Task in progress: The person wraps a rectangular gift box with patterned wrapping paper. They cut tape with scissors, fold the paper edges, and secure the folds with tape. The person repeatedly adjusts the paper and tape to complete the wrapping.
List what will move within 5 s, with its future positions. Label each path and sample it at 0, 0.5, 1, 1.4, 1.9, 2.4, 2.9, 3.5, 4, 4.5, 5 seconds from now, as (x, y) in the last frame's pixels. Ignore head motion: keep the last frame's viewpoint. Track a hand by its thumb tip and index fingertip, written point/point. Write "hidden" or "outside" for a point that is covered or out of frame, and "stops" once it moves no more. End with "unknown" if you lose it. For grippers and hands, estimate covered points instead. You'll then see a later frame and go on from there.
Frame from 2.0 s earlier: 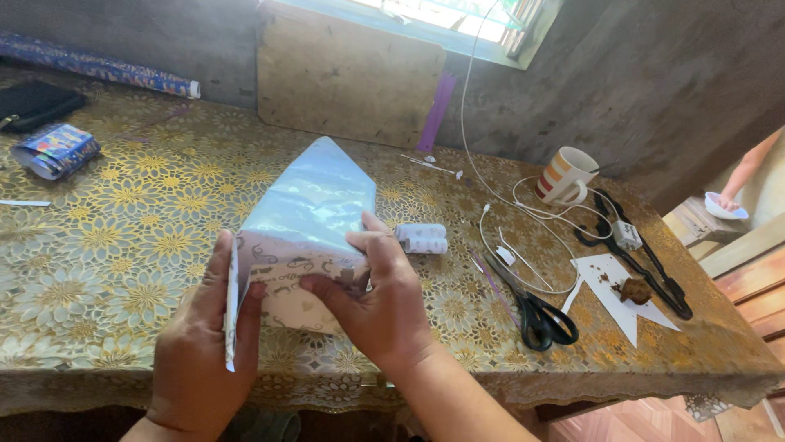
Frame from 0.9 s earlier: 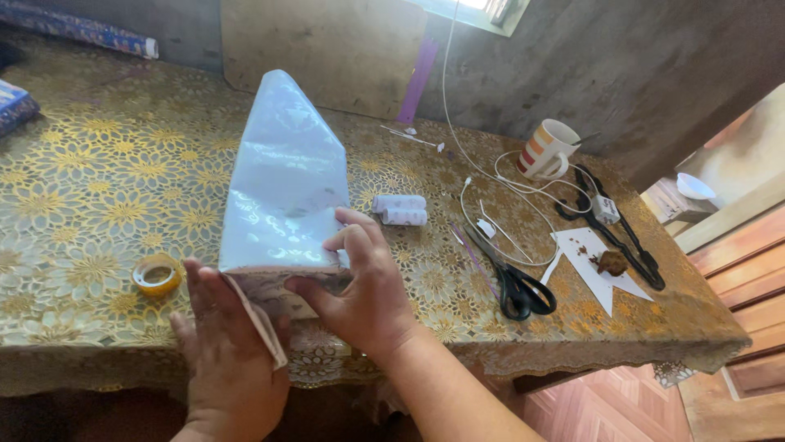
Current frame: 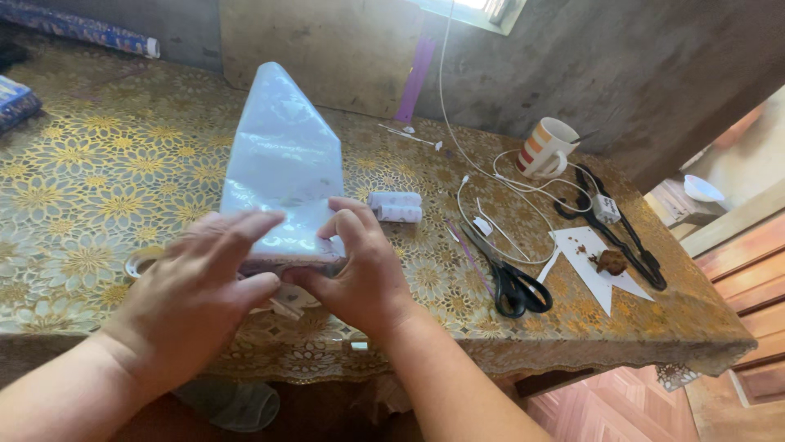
gift box in white patterned wrapping paper: (285, 206) (279, 201) (276, 197) (262, 192) (252, 191) (255, 186) (254, 188) stops
left hand: (266, 296)/(272, 272) (264, 287)/(278, 270) (287, 278)/(281, 248) (286, 278)/(283, 243) (278, 274)/(278, 234) (266, 263)/(267, 221) (278, 271)/(277, 239) stops
right hand: (286, 280)/(325, 235) (328, 305)/(336, 207) (306, 288)/(350, 206) (311, 309)/(347, 285) (284, 290)/(318, 261) (279, 283)/(310, 245) (381, 334)/(390, 338) (364, 339)/(353, 350) (370, 338)/(356, 354) (371, 346)/(370, 350) (376, 336)/(380, 345)

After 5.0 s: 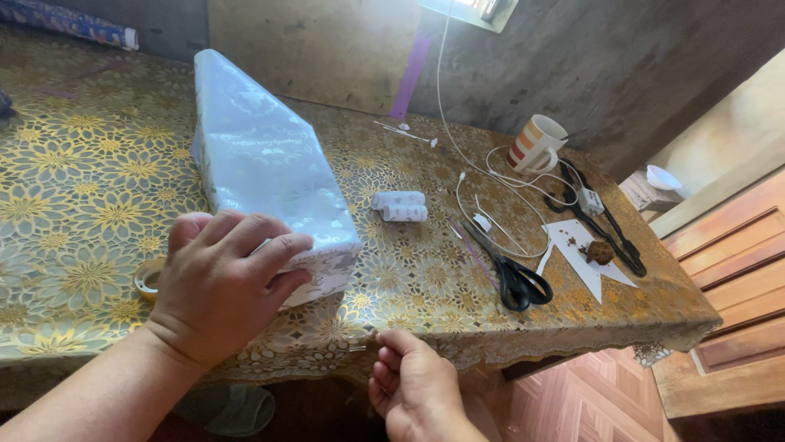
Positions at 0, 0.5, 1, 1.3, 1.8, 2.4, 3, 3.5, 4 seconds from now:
piece of clear tape: (363, 341) (375, 283) (325, 297) (314, 291) hidden hidden hidden hidden hidden
right hand: (388, 334)/(393, 343) (377, 289)/(383, 299) (321, 306)/(332, 296) (314, 298)/(322, 286) (312, 287)/(329, 285) (309, 286)/(333, 293) (312, 279)/(342, 248) (322, 274)/(342, 252) (335, 274)/(342, 244)

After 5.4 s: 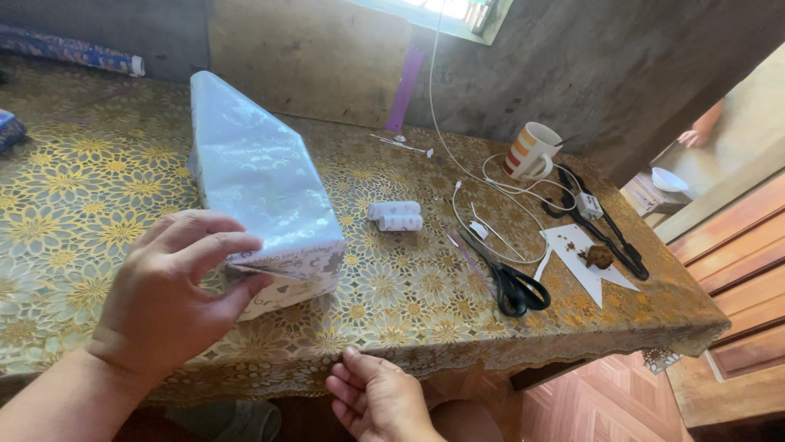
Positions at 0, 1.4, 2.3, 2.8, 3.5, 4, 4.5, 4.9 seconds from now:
gift box in white patterned wrapping paper: (265, 206) (259, 203) (251, 200) stops
piece of clear tape: (345, 354) (353, 341) (238, 261) hidden hidden hidden hidden hidden
left hand: (262, 278)/(250, 245) (254, 276)/(252, 250) (239, 278)/(248, 251) (252, 291)/(243, 242) (242, 277)/(242, 253) (245, 279)/(242, 256) (259, 276)/(248, 254) (251, 270)/(249, 249)
right hand: (351, 349)/(348, 356) (362, 339)/(358, 346) (264, 287)/(251, 277) (261, 288)/(254, 273) (272, 272)/(267, 265) (267, 274)/(274, 268) (262, 260)/(257, 239) (302, 250)/(288, 228)

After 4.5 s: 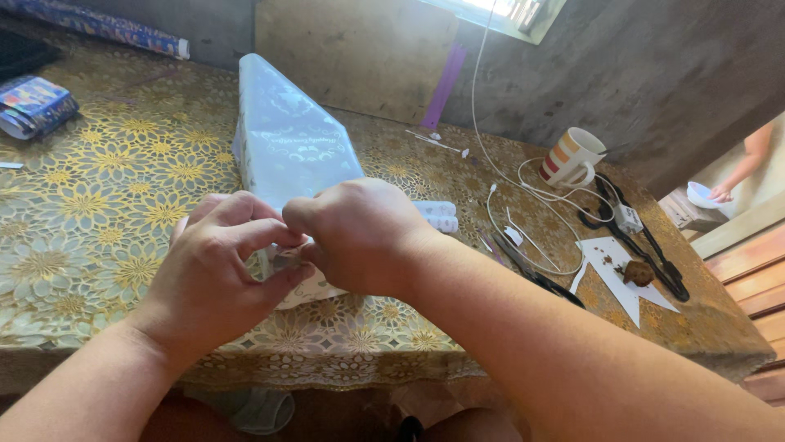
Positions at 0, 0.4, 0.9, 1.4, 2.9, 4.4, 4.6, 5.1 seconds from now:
gift box in white patterned wrapping paper: (298, 190) (300, 192) (311, 195) (309, 198) (307, 188) (318, 182) (308, 183) (325, 183)
piece of clear tape: hidden hidden hidden hidden (424, 355) (409, 301) (388, 300) (377, 288)
left hand: (305, 270)/(296, 247) (298, 264)/(297, 242) (298, 270)/(299, 233) (303, 288)/(292, 215) (310, 281)/(316, 236) (362, 269)/(395, 224) (352, 264)/(390, 221) (385, 243)/(395, 229)
right hand: (308, 254)/(306, 233) (352, 248)/(341, 225) (427, 374)/(417, 386) (416, 378)/(411, 388) (431, 355)/(428, 364) (410, 310)/(415, 299) (392, 309)/(394, 298) (376, 303)/(382, 286)

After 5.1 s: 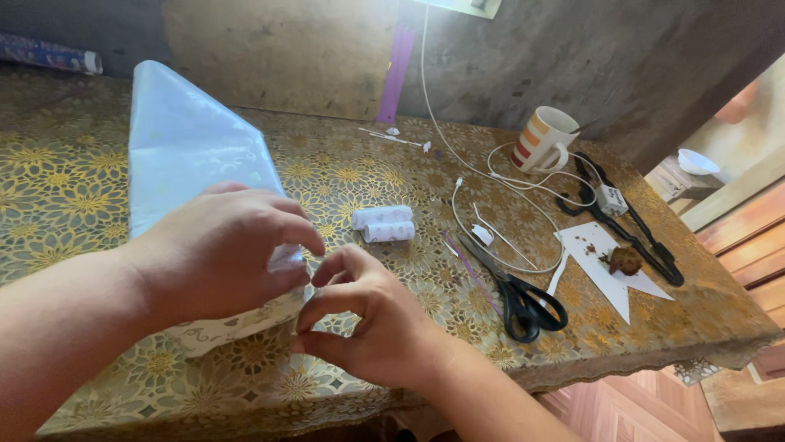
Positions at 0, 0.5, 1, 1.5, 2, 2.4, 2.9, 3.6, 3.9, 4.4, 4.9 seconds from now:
gift box in white patterned wrapping paper: (211, 214) (207, 220) (207, 220) (207, 220) (207, 220) (207, 220) (212, 215) (221, 203) (219, 199) stops
piece of clear tape: (297, 335) (327, 393) (342, 392) (304, 312) (287, 300) (290, 292) (295, 286) (297, 275) (301, 265) stops
left hand: (304, 277)/(319, 256) (318, 372)/(349, 344) (327, 386)/(333, 377) (291, 312)/(292, 304) (279, 307)/(281, 299) (279, 314)/(280, 299) (285, 305)/(274, 259) (274, 285)/(307, 231) (285, 273)/(305, 232) (290, 274)/(302, 244) (290, 279)/(306, 241)
right hand: (297, 354)/(301, 333) (340, 424)/(339, 403) (358, 430)/(351, 407) (320, 319)/(324, 312) (296, 302)/(311, 290) (299, 292)/(311, 290) (298, 287)/(309, 291) (297, 279)/(311, 279) (300, 271)/(310, 264) (302, 268)/(311, 251) (308, 272)/(323, 230)

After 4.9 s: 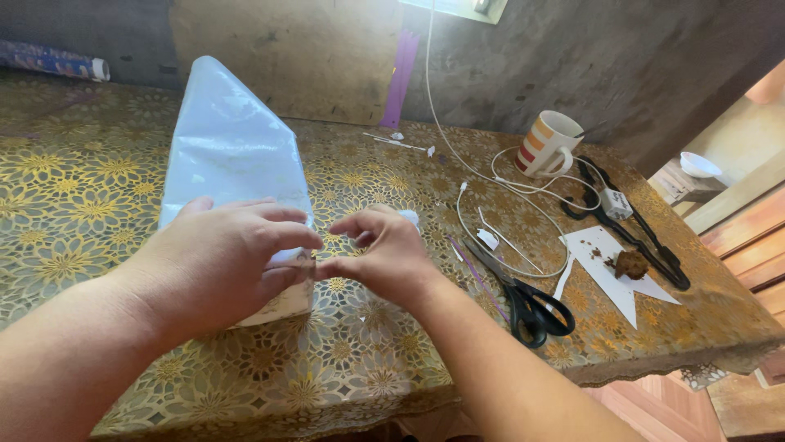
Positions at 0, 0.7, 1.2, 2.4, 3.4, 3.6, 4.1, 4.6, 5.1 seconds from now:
gift box in white patterned wrapping paper: (235, 200) (256, 200) (235, 214) (203, 300) (255, 249) (255, 243) (245, 232) (214, 222) (193, 213)
left hand: (302, 281)/(317, 243) (216, 239)/(207, 196) (228, 320)/(162, 204) (212, 430)/(224, 400) outside/(22, 151) outside/(2, 113) (2, 37)/(28, 81) (260, 335)/outside (274, 352)/(13, 234)
right hand: (318, 275)/(333, 233) (305, 257)/(313, 208) (307, 355)/(322, 296) (329, 332)/(320, 333) (242, 259)/(247, 269) (237, 256)/(245, 267) (229, 225)/(244, 242) (422, 154)/(284, 180) (309, 190)/(280, 148)

